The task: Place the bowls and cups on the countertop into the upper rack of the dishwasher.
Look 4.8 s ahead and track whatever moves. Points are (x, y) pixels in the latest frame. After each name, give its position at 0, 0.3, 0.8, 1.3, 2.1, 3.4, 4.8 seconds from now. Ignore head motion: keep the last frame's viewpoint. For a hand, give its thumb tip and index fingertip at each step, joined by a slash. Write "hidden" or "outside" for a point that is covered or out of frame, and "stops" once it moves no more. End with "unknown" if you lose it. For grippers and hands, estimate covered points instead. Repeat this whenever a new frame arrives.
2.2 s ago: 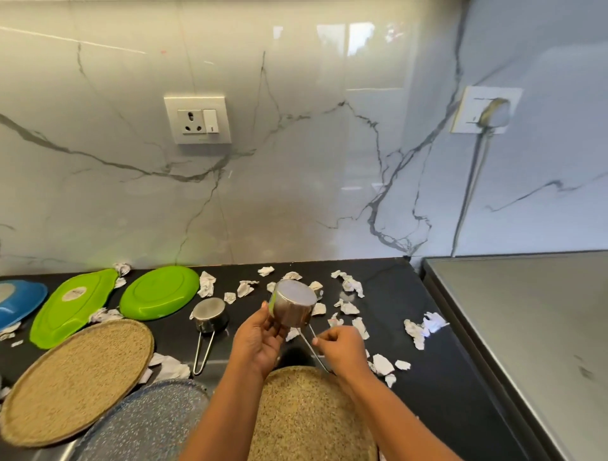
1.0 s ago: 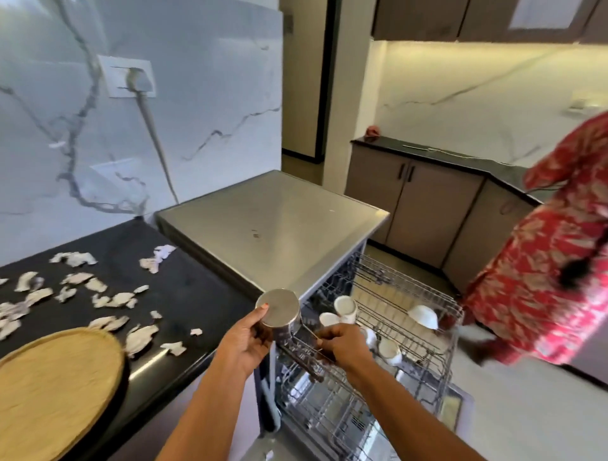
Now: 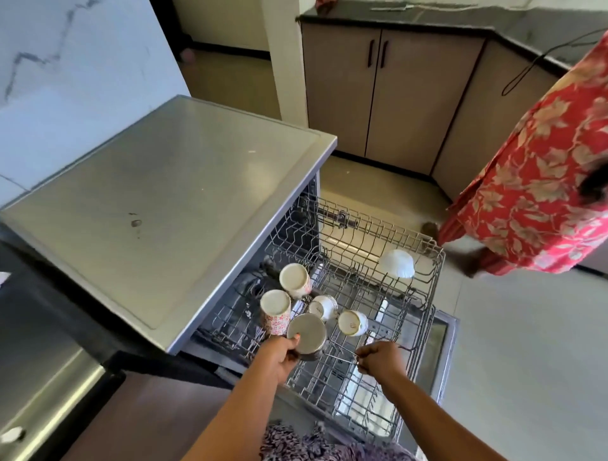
left hand: (302, 341)/(298, 344) (301, 341)/(298, 340) (304, 351)/(304, 341) (296, 349)/(300, 339) (185, 304)/(186, 297) outside outside
right hand: (366, 367)/(357, 359) (358, 362)/(352, 351) (357, 370)/(347, 355) (343, 358)/(339, 347) (225, 291)/(217, 287) outside outside

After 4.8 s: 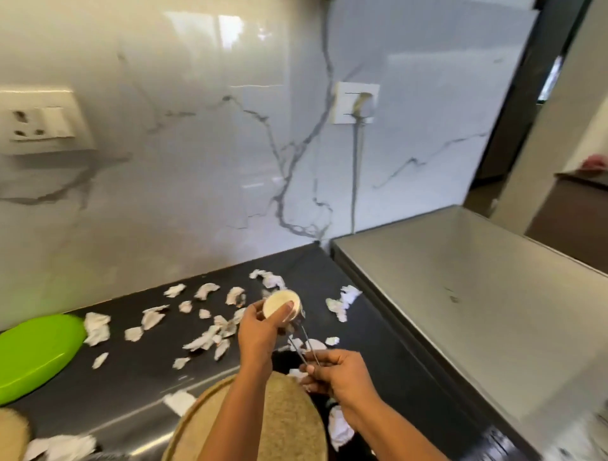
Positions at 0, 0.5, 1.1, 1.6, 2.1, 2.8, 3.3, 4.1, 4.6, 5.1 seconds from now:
small steel measuring cup with wire handle: (282, 308) (451, 342) outside outside outside outside stops
upper wire dishwasher rack: outside outside outside outside outside outside outside outside outside (594, 452)
left hand: (297, 305)/(278, 302) (458, 341)/(448, 337) outside outside outside outside outside outside unknown
right hand: (314, 376)/(309, 364) (515, 419)/(513, 407) outside outside outside outside outside outside outside outside

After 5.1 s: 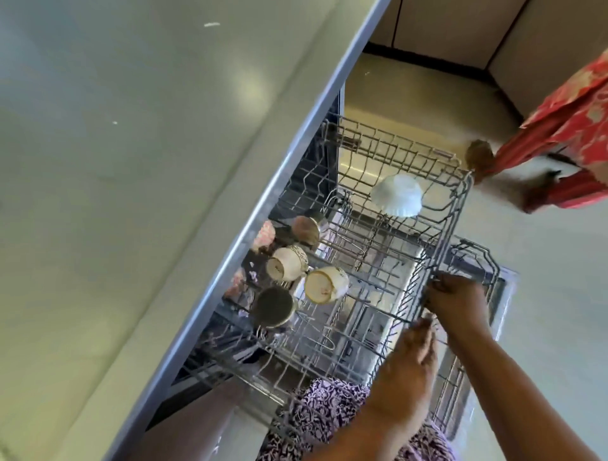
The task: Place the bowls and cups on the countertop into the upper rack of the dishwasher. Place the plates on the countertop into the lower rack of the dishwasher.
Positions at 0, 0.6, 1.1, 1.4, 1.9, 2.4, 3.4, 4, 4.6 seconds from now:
upper wire dishwasher rack: (318, 266) (302, 250) (291, 247) (282, 245) (269, 242) stops
left hand: (394, 346)/(397, 300) (310, 326)/(323, 282) unknown
right hand: (428, 297)/(428, 300) (333, 255)/(327, 254) unknown

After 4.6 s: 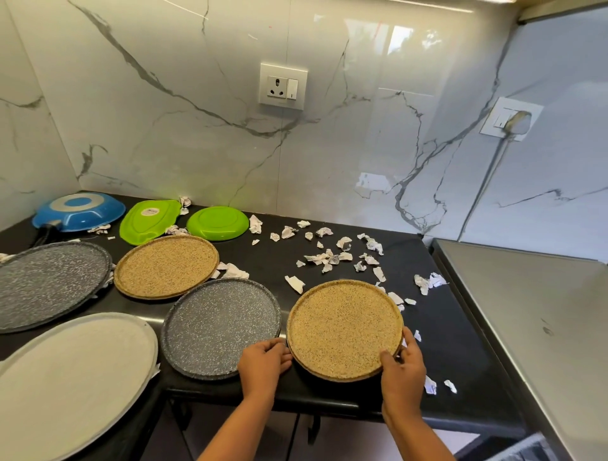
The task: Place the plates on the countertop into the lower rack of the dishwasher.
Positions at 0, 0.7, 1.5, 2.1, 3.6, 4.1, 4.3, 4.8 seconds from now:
tan speckled plate: (345, 330) (390, 344) (589, 451) outside outside outside outside outside
left hand: (279, 347)/(285, 343) (326, 336)/(338, 332) (498, 400)/(515, 399) outside outside outside outside outside
right hand: (380, 353)/(401, 328) (451, 376)/(469, 349) outside outside outside outside outside outside

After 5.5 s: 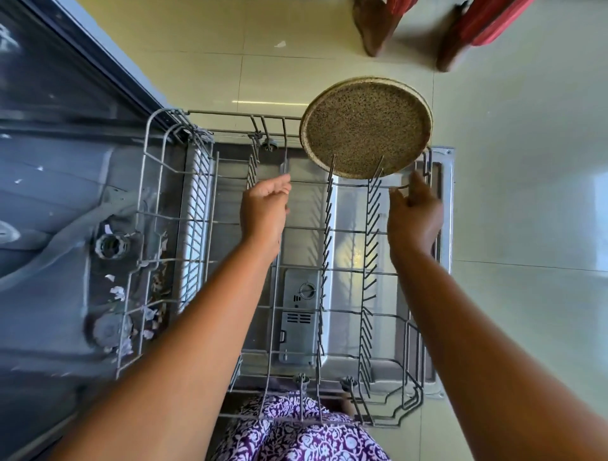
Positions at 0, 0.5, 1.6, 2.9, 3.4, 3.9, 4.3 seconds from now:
left hand: (281, 199)/(286, 180) (206, 338)/(211, 318) unknown
right hand: (394, 191)/(413, 172) (371, 335)/(381, 283) unknown

